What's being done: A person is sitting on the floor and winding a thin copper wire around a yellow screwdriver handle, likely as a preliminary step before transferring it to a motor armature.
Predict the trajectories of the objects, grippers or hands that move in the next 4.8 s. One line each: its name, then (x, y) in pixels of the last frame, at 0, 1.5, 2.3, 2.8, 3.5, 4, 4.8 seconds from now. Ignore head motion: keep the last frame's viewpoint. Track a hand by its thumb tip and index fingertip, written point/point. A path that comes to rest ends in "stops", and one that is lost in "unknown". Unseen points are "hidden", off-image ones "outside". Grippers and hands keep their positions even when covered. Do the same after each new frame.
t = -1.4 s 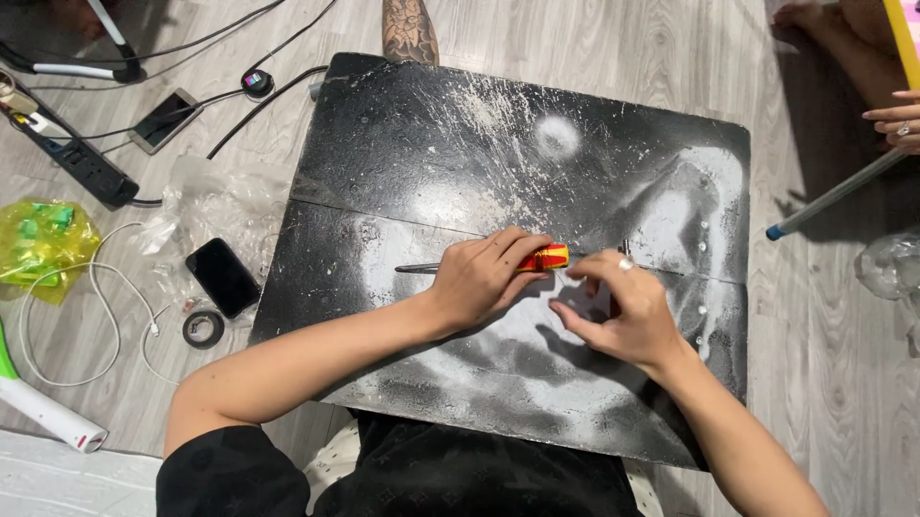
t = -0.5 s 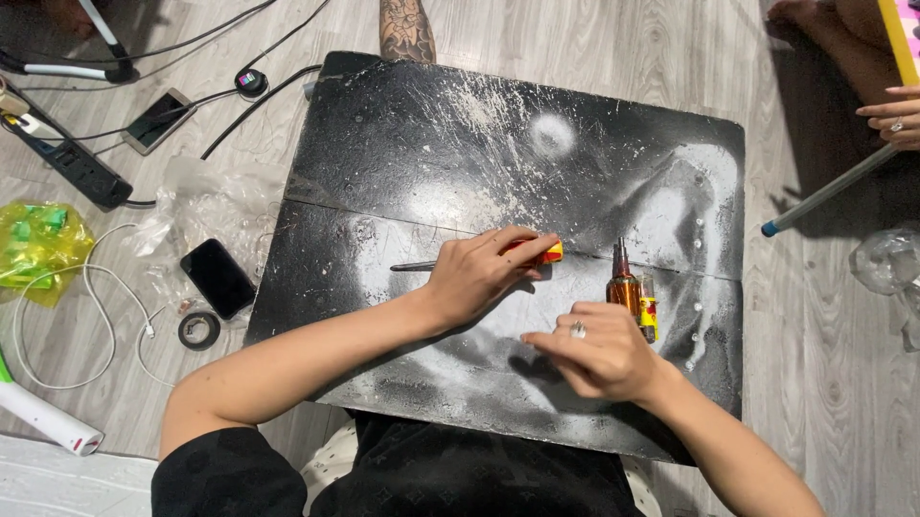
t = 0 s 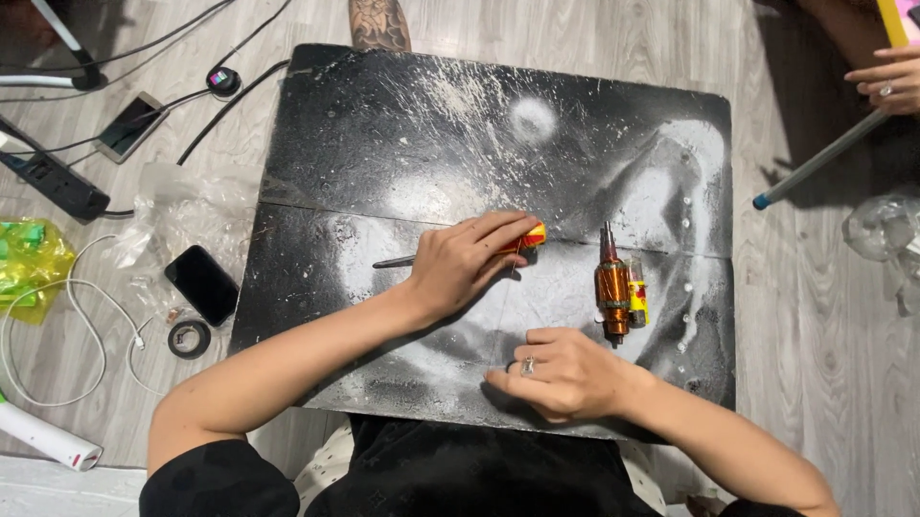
yellow and red screwdriver: (471, 248) (473, 246) (474, 250) (475, 250) (471, 254) (475, 274) (465, 262)
thin copper wire: (523, 238) (523, 242) (523, 243) (527, 246) (520, 243) (532, 280) (518, 257)
left hand: (527, 259)/(536, 223) (527, 260)/(536, 230) (526, 261)/(531, 228) (520, 263)/(525, 223) (520, 263)/(525, 224) (526, 305)/(530, 262) (520, 272)/(523, 235)

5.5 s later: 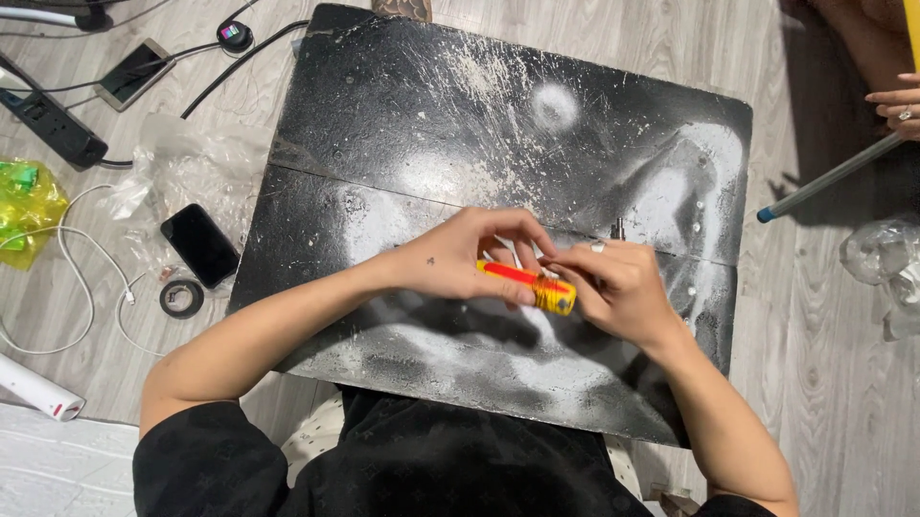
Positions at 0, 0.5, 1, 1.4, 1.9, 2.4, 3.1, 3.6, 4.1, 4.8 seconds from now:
yellow and red screwdriver: (492, 271) (478, 267) (480, 240) (484, 278) (477, 234) (485, 278) (487, 248) (487, 259) (483, 265) (468, 246)
thin copper wire: (549, 294) (535, 283) (538, 237) (540, 304) (533, 226) (537, 303) (545, 253) (532, 265) (531, 282) (531, 262)
left hand: (537, 297)/(554, 250) (530, 295)/(539, 258) (538, 250)/(542, 218) (532, 317)/(547, 263) (529, 241)/(535, 216) (531, 311)/(544, 254) (542, 262)/(546, 224) (546, 285)/(550, 252) (532, 296)/(543, 261) (529, 276)/(524, 259)
right hand: (557, 266)/(548, 265) (552, 265)/(549, 272) (547, 276)/(542, 279) (553, 258)/(552, 266) (554, 268)/(549, 273) (557, 263)/(549, 265) (558, 271)/(553, 286) (559, 268)/(548, 267) stops

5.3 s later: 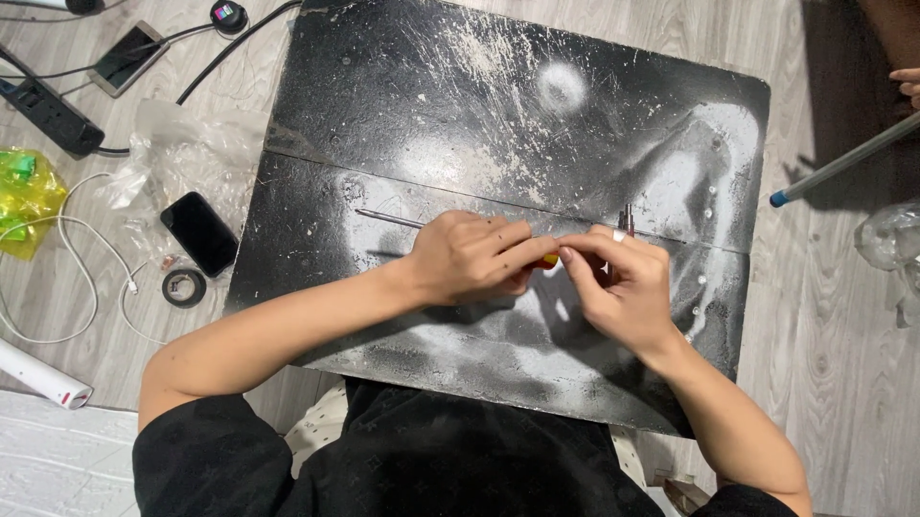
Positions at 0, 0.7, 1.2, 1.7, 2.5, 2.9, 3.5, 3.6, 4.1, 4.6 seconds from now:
yellow and red screwdriver: (469, 238) (480, 228) (491, 256) (474, 239) (490, 246) (488, 260) (469, 226) (469, 225) (484, 227) (486, 282)
thin copper wire: (534, 244) (531, 232) (540, 273) (532, 255) (541, 256) (539, 289) (540, 243) (540, 240) (537, 231) (539, 302)
left hand: (534, 262)/(553, 238) (536, 246)/(543, 217) (539, 288)/(558, 260) (527, 274)/(541, 235) (543, 274)/(556, 243) (536, 302)/(552, 281) (533, 254)/(539, 231) (534, 252)/(541, 228) (541, 250)/(552, 216) (533, 323)/(557, 299)
right hand: (562, 244)/(551, 247) (550, 261)/(535, 263) (557, 258)/(548, 257) (559, 254)/(556, 259) (559, 267)/(549, 271) (568, 238)/(560, 242) (566, 245)/(560, 249) (567, 246)/(560, 250) (555, 264)/(548, 275) (552, 271)/(547, 272)

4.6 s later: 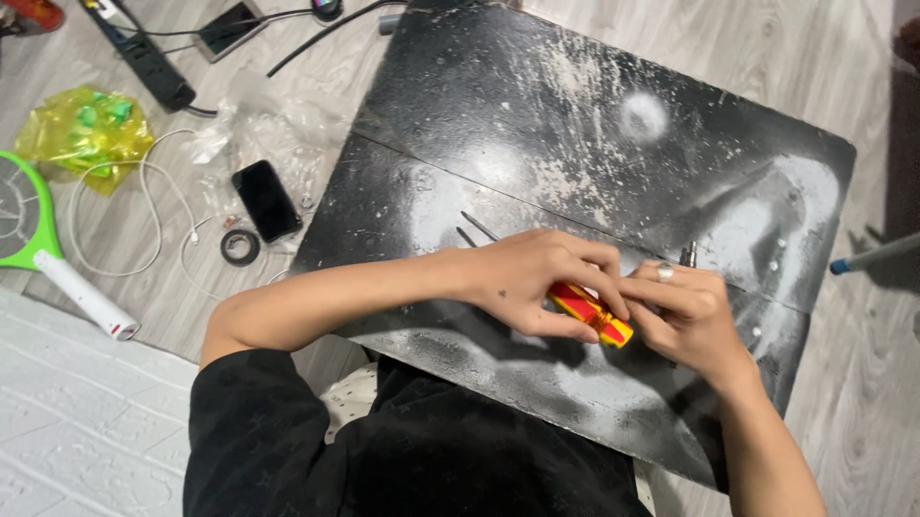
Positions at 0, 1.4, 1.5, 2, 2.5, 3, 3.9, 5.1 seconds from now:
yellow and red screwdriver: (555, 289) (566, 246) (567, 246) (566, 245) (569, 248) (567, 267) (553, 237) (558, 274)
thin copper wire: (599, 319) (623, 252) (625, 252) (623, 245) (624, 253) (623, 289) (613, 246) (606, 287)
left hand: (595, 337)/(624, 318) (603, 259)/(640, 236) (607, 259)/(641, 235) (623, 257)/(639, 227) (632, 262)/(643, 226) (626, 304)/(641, 257) (606, 260)/(642, 206) (602, 286)/(612, 240)
right hand: (614, 292)/(609, 292) (644, 281)/(633, 279) (646, 281)/(634, 278) (636, 286)/(623, 274) (631, 279)/(620, 281) (648, 261)/(645, 258) (635, 283)/(625, 284) (626, 292)/(622, 305)

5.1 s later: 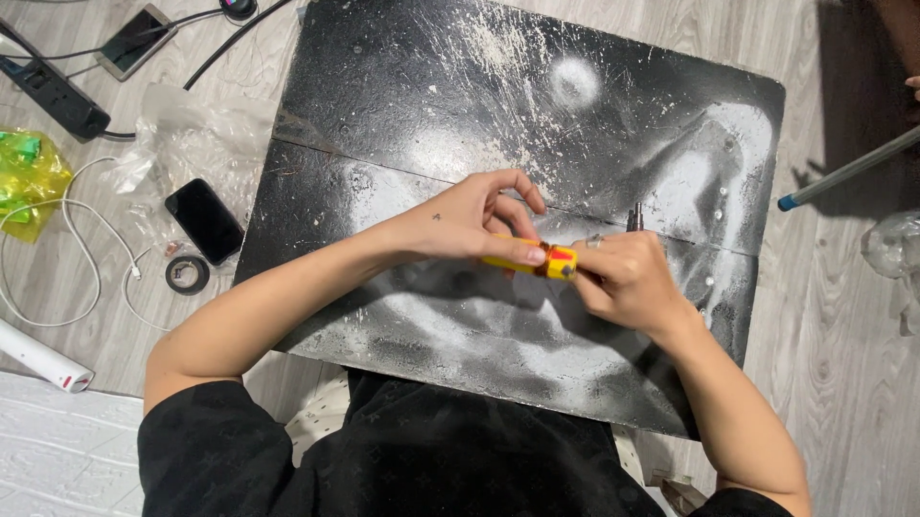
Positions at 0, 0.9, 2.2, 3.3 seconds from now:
yellow and red screwdriver: (496, 254) (479, 251) (494, 264) (492, 212)
thin copper wire: (546, 260) (539, 273) (551, 287) (545, 209)
left hand: (539, 260)/(546, 211) (538, 285)/(544, 261) (545, 305)/(560, 240) (545, 214)/(541, 190)
right hand: (568, 261)/(567, 275) (555, 250)/(558, 264) (557, 256)/(556, 256) (572, 259)/(555, 254)

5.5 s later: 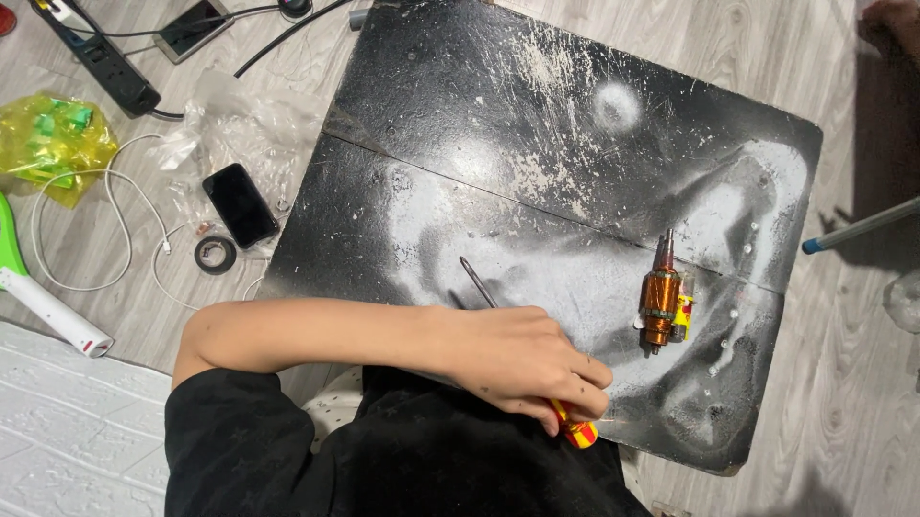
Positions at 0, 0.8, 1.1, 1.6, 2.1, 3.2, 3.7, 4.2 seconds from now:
yellow and red screwdriver: (532, 362) (391, 334) (411, 358) (481, 390) (481, 390) (456, 360) (474, 359) (479, 361)
thin copper wire: (572, 427) (443, 378) (490, 405) (530, 429) (522, 427) (507, 395) (524, 404) hidden
left hand: (559, 435)/(566, 405) (440, 399)/(426, 379) (456, 405)/(456, 392) (523, 428)/(538, 413) (520, 442)/(521, 412) (503, 410)/(492, 379) (513, 411)/(508, 381) (516, 376)/(516, 382)

